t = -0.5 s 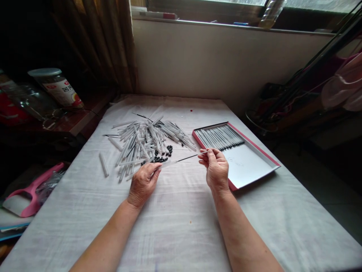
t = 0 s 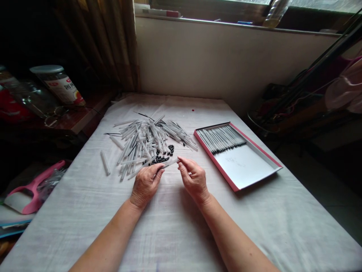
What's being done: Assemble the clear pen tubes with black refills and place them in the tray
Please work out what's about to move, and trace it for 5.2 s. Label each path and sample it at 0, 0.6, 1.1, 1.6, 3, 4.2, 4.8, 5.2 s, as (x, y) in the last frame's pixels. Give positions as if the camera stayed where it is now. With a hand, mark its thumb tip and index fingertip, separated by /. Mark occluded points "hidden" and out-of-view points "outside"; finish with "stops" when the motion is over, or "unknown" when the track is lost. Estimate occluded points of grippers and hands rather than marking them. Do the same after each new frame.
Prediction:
clear pen tube: (167, 163) (163, 159) (167, 164) (173, 168) (174, 170) (174, 168) (175, 175) (182, 166)
small black end plug: hidden hidden (184, 157) (184, 165) (185, 168) (190, 164) hidden hidden
left hand: (163, 171)/(164, 166) (159, 167)/(160, 164) (162, 171)/(164, 166) (165, 174)/(168, 169) (167, 175)/(169, 171) (164, 173)/(164, 172) (168, 176)/(167, 175) (150, 152)/(152, 150)
right hand: (180, 165)/(176, 158) (185, 144)/(182, 143) (184, 154)/(183, 155) (185, 167)/(183, 164) (186, 170)/(184, 169) (191, 163)/(190, 166) (180, 178)/(178, 176) (188, 167)/(185, 168)

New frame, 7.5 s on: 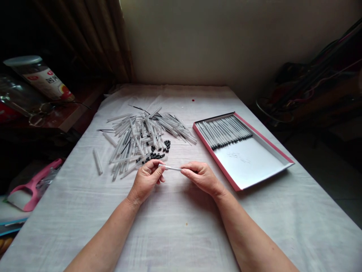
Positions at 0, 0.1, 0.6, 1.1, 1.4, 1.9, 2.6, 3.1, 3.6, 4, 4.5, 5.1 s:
clear pen tube: (176, 169) (176, 169) (200, 143) (217, 131) (215, 131) hidden hidden hidden hidden hidden hidden hidden
clear pen tube: hidden hidden hidden hidden hidden (176, 131) (173, 150) (160, 151) (162, 153) (164, 154) (163, 153) (170, 156)
black pen refill: hidden hidden hidden hidden hidden hidden hidden hidden (174, 133) (184, 139) (192, 138) (178, 152)
left hand: (167, 166)/(164, 166) (167, 166)/(163, 166) (163, 162)/(161, 155) (166, 165)/(166, 161) (166, 165)/(166, 161) (161, 162)/(164, 160) (161, 164)/(160, 155) (156, 160)/(156, 157) (157, 161)/(158, 157) (158, 161)/(160, 156) (155, 160)/(158, 154) (160, 164)/(163, 158)
right hand: (181, 171)/(178, 172) (181, 171)/(177, 172) (207, 147)/(202, 144) (217, 133)/(216, 133) (217, 134)/(215, 133) (180, 135)/(180, 134) (189, 148)/(188, 149) (178, 142)/(178, 141) (176, 141)/(179, 141) (191, 144)/(190, 143) (213, 128)/(212, 132) (188, 143)/(188, 145)

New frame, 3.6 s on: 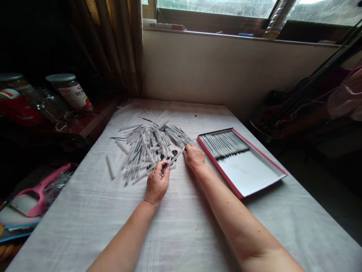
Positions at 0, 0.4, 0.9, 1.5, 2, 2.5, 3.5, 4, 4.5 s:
clear pen tube: (172, 161) (175, 162) (173, 160) (180, 164) (168, 155) (171, 159) (184, 167) stops
black pen refill: (181, 144) (191, 149) (201, 148) (189, 160) hidden hidden hidden hidden hidden
small black end plug: hidden hidden hidden hidden hidden (179, 152) (196, 164) stops
left hand: (168, 168)/(168, 164) (169, 168)/(171, 164) (167, 167)/(169, 162) (171, 170)/(173, 166) (166, 164)/(165, 164) (166, 165)/(166, 163) (174, 172)/(175, 169) stops
right hand: (183, 151)/(185, 151) (198, 154)/(196, 153) (219, 140)/(217, 144) (198, 152)/(197, 154) (182, 150)/(178, 148) (178, 151)/(177, 152) (197, 164)/(195, 163) (196, 164)/(196, 168) (197, 165)/(194, 164)

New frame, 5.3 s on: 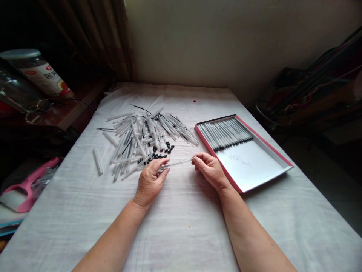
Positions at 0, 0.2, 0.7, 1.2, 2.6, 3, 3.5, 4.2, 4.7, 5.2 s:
clear pen tube: (176, 162) (178, 163) (177, 163) (176, 162) (176, 174) (181, 168) (185, 166) (178, 170) (178, 177) (177, 179)
small black end plug: (193, 159) (193, 159) (192, 159) (191, 159) (189, 173) hidden hidden hidden hidden hidden
clear pen cap: hidden hidden hidden hidden hidden hidden (143, 158) (159, 167) (165, 175) (166, 178)
left hand: (167, 169)/(168, 161) (165, 166)/(165, 171) (165, 166)/(165, 174) (165, 166)/(164, 170) (160, 167)/(160, 165) (140, 152)/(139, 150) (148, 160)/(147, 151) (162, 169)/(159, 164) (168, 177)/(163, 174) (169, 180)/(165, 177)
right hand: (193, 158)/(193, 162) (195, 157)/(194, 159) (194, 158)/(192, 159) (192, 159)/(190, 158) (187, 174)/(187, 174) (192, 171)/(188, 167) (194, 170)/(190, 167) (189, 173)/(184, 170) (186, 180)/(180, 180) (185, 180)/(180, 181)

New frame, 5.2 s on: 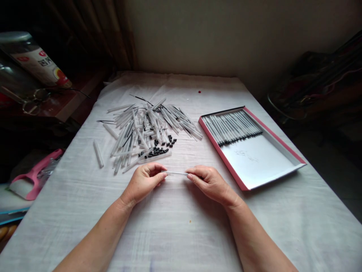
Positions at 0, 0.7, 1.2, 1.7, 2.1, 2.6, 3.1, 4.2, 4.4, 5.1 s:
clear pen tube: (179, 174) (209, 135) (226, 126) hidden hidden hidden hidden hidden hidden hidden
clear pen tube: hidden hidden hidden hidden hidden (170, 135) (167, 159) (152, 145) (156, 145) (161, 149)
black pen refill: hidden hidden hidden hidden hidden hidden hidden (158, 125) (182, 126) (186, 132)
left hand: (171, 175)/(166, 172) (162, 163)/(160, 162) (160, 161)/(160, 165) (159, 161)/(160, 165) (153, 159)/(157, 165) (155, 159)/(159, 165) (159, 166)/(161, 160) (149, 157)/(152, 150) (150, 157)/(153, 148) (152, 159)/(157, 150)
right hand: (187, 175)/(181, 176) (218, 142)/(215, 139) (226, 128)/(224, 130) (222, 123)/(220, 121) (155, 138)/(163, 137) (177, 141)/(177, 143) (177, 151)/(176, 161) (163, 130)/(160, 128) (205, 120)/(201, 120) (209, 118)/(206, 121)

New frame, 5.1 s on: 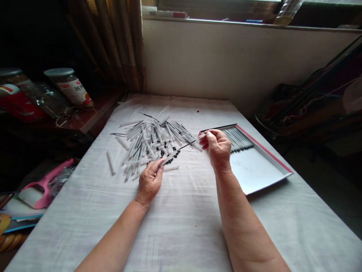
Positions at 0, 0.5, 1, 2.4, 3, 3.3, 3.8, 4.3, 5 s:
clear pen tube: (169, 158) (167, 157) (169, 157) (177, 170) stops
black pen refill: (191, 143) (171, 153) hidden hidden hidden hidden hidden hidden hidden
small black end plug: hidden hidden (180, 150) (191, 170) (191, 169) (193, 168) stops
left hand: (161, 166)/(165, 159) (162, 166)/(162, 163) (162, 166)/(162, 163) (170, 175)/(173, 172) (170, 175)/(173, 172) (171, 174)/(171, 168) (169, 172)/(168, 170) (168, 171)/(167, 179) (169, 173)/(167, 171)
right hand: (209, 132)/(206, 134) (180, 147)/(174, 146) (181, 153)/(178, 151) (191, 168)/(191, 177) (191, 169)/(189, 170) (194, 167)/(193, 166) stops

